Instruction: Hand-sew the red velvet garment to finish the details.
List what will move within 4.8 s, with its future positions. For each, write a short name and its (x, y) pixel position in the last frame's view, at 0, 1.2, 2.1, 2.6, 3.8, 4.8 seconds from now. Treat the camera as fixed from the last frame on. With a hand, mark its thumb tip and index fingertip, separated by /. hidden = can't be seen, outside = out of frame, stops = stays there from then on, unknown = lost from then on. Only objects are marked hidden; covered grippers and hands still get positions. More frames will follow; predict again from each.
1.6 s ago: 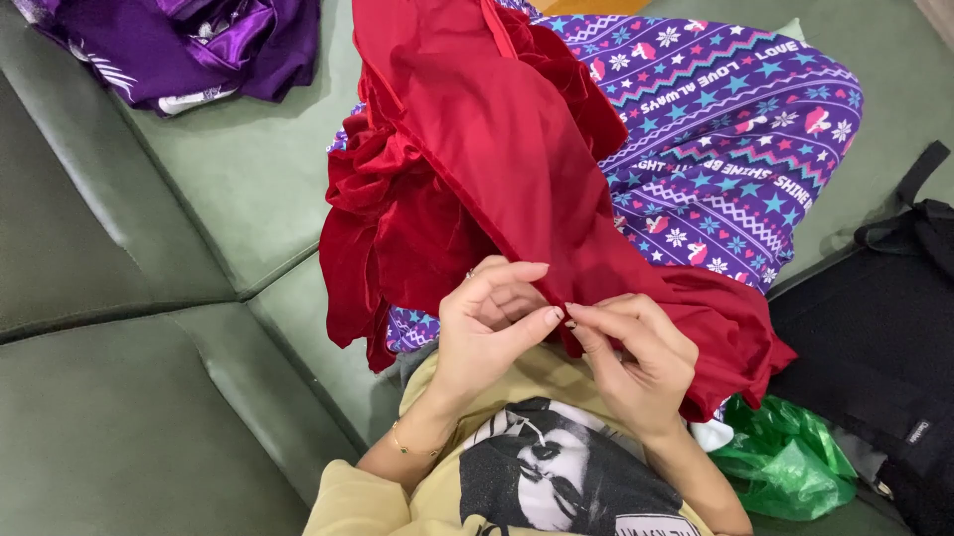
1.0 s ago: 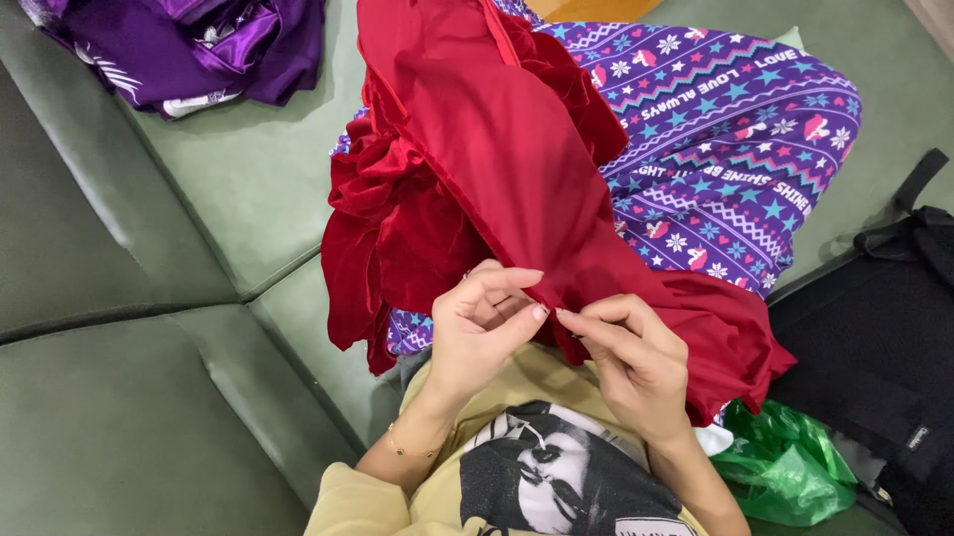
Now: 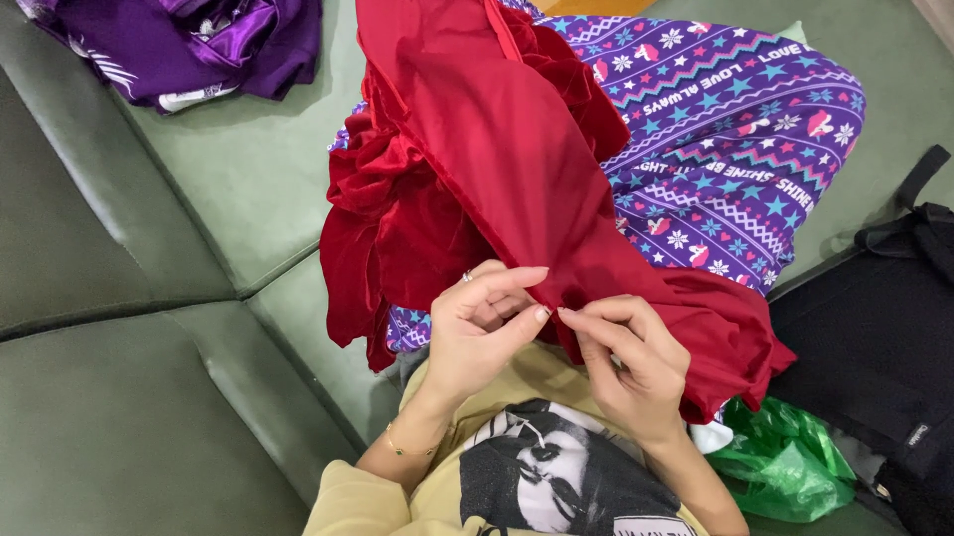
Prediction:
sewing needle: (556, 311) (554, 313) (554, 312) (554, 301) (542, 294) (534, 288)
left hand: (544, 309)/(541, 272) (545, 313)/(541, 268) (547, 311)/(541, 270) (535, 297)/(531, 266) (534, 294)/(525, 252) (520, 290)/(507, 257)
right hand: (579, 319)/(565, 312) (580, 310)/(565, 318) (572, 305)/(564, 316) (575, 306)/(563, 307) (559, 293)/(548, 296) (555, 291)/(542, 294)

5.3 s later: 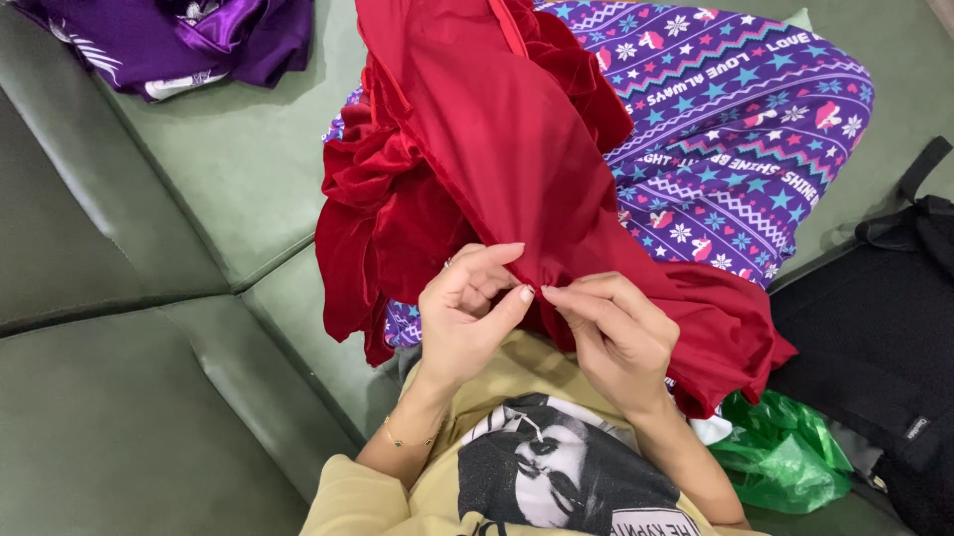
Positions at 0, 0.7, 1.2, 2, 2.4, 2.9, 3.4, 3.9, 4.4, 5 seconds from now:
sewing needle: (540, 290) (539, 285) (543, 276) (532, 266) hidden hidden hidden hidden hidden (586, 298)
left hand: (529, 289)/(517, 248) (525, 286)/(511, 242) (540, 285)/(533, 243) (529, 271)/(537, 235) (556, 295)/(525, 220) (574, 309)/(538, 221) (567, 285)/(558, 216) (555, 301)/(563, 220) (607, 310)/(618, 259) (565, 291)/(560, 252)
right hand: (561, 290)/(548, 298) (554, 282)/(546, 292) (551, 267)/(544, 280) (536, 262)/(541, 262) (648, 161)/(651, 173) unknown

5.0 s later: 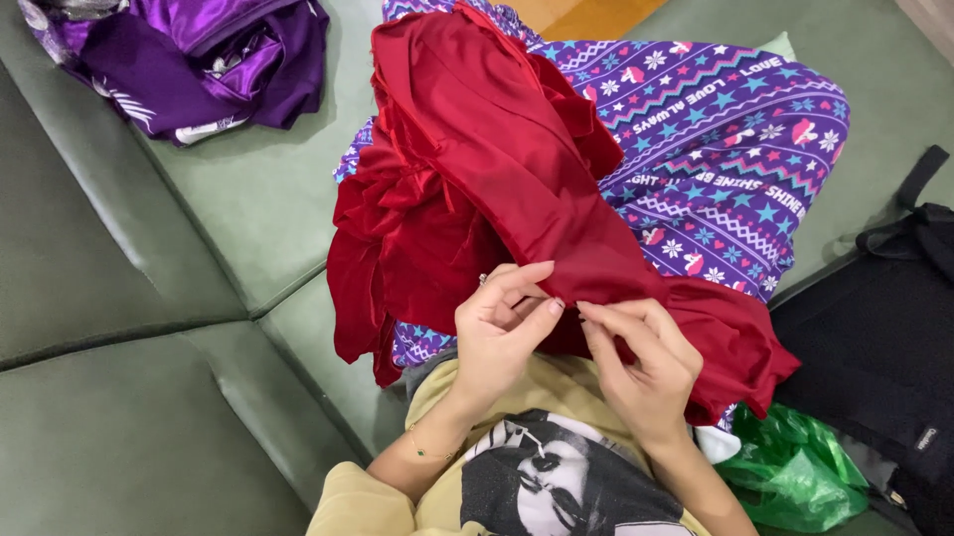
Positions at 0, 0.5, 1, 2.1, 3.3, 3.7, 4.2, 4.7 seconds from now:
sewing needle: (575, 308) (574, 312) (571, 319) (570, 322) (566, 310) (557, 313) stops
left hand: (557, 303)/(550, 266) (560, 308)/(551, 267) (561, 312)/(552, 274) (561, 322)/(554, 275) (546, 305)/(538, 273) stops
right hand: (590, 315)/(585, 305) (596, 321)/(584, 308) (583, 326)/(582, 313) (590, 323)/(583, 317) (584, 314)/(574, 313) (587, 321)/(568, 317) stops

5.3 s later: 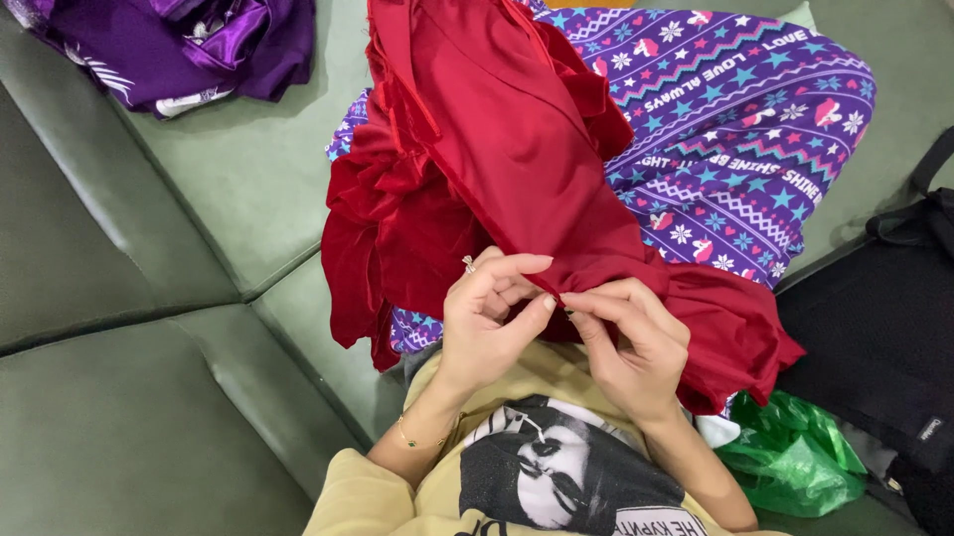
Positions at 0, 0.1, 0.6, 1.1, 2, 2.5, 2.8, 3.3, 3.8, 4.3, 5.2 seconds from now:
sewing needle: (559, 301) (559, 299) (552, 290) (539, 290) (536, 289) (538, 289) (537, 287) (534, 285) (533, 278) (527, 274) (526, 275)
left hand: (549, 297)/(542, 261) (550, 298)/(544, 258) (532, 288)/(521, 257) (526, 293)/(512, 272) (529, 289)/(517, 254) (530, 286)/(518, 246) (532, 287)/(520, 245) (529, 287)/(518, 248) (529, 283)/(512, 241) (517, 275)/(506, 248) (517, 278)/(501, 242)
right hand: (574, 299)/(566, 297) (574, 295)/(566, 297) (572, 297)/(561, 295) (564, 299)/(547, 296) (557, 290)/(546, 292) (565, 286)/(550, 287) (561, 287)/(547, 287) (555, 283)/(541, 287) (555, 276)/(540, 281) stops

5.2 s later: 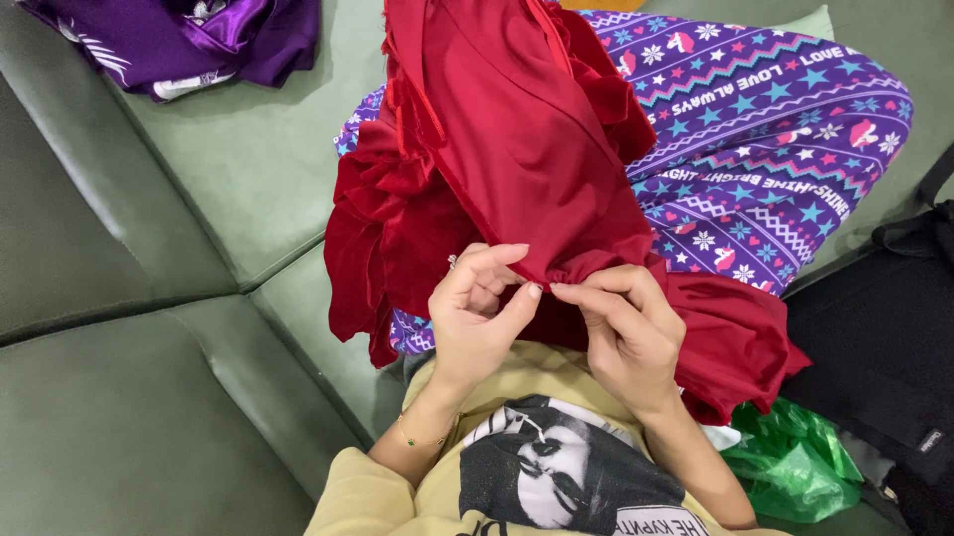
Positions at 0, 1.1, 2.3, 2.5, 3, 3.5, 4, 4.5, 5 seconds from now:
red velvet garment: (519, 189) (519, 189) (515, 190) (515, 189) (520, 197) (518, 193) (514, 183) (727, 236) (555, 217)
sewing needle: (547, 286) (543, 285) (542, 264) hidden hidden hidden hidden hidden hidden
left hand: (535, 285)/(520, 248) (537, 286)/(526, 232) (540, 263)/(550, 234) (559, 277)/(543, 218) (593, 322)/(558, 223) (589, 319)/(553, 215) (543, 299)/(521, 192) (688, 115)/outside (527, 167)/(474, 77)
right hand: (582, 283)/(559, 288) (565, 281)/(549, 292) (549, 258)/(553, 256) (593, 217)/(596, 230) (950, 78)/(873, 113) unknown

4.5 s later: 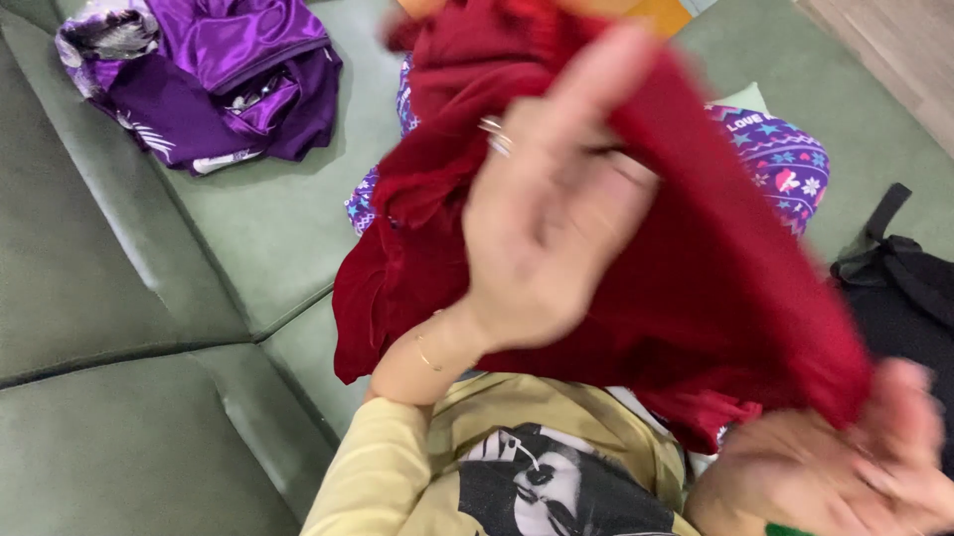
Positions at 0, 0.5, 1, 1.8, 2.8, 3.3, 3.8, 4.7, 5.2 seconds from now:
red velvet garment: (648, 238) (532, 245) (524, 238) stops
sewing needle: hidden hidden hidden (599, 325) (595, 334) (594, 337) (594, 339) (585, 328) (580, 329)
left hand: (598, 151)/(570, 48) (507, 206)/(462, 140) (566, 298)/(566, 264) (580, 319)/(575, 289) (583, 327)/(579, 298) (585, 332)/(580, 291) (586, 338)/(579, 296) (567, 322)/(564, 293) (568, 324)/(564, 292)
right hand: (865, 449)/(869, 435) (671, 347)/(676, 357) (660, 353)/(665, 363) (612, 331)/(606, 321) (601, 339)/(605, 329) (600, 340)/(606, 332) (599, 337)/(605, 334) (608, 337)/(595, 330) (600, 340)/(590, 331)

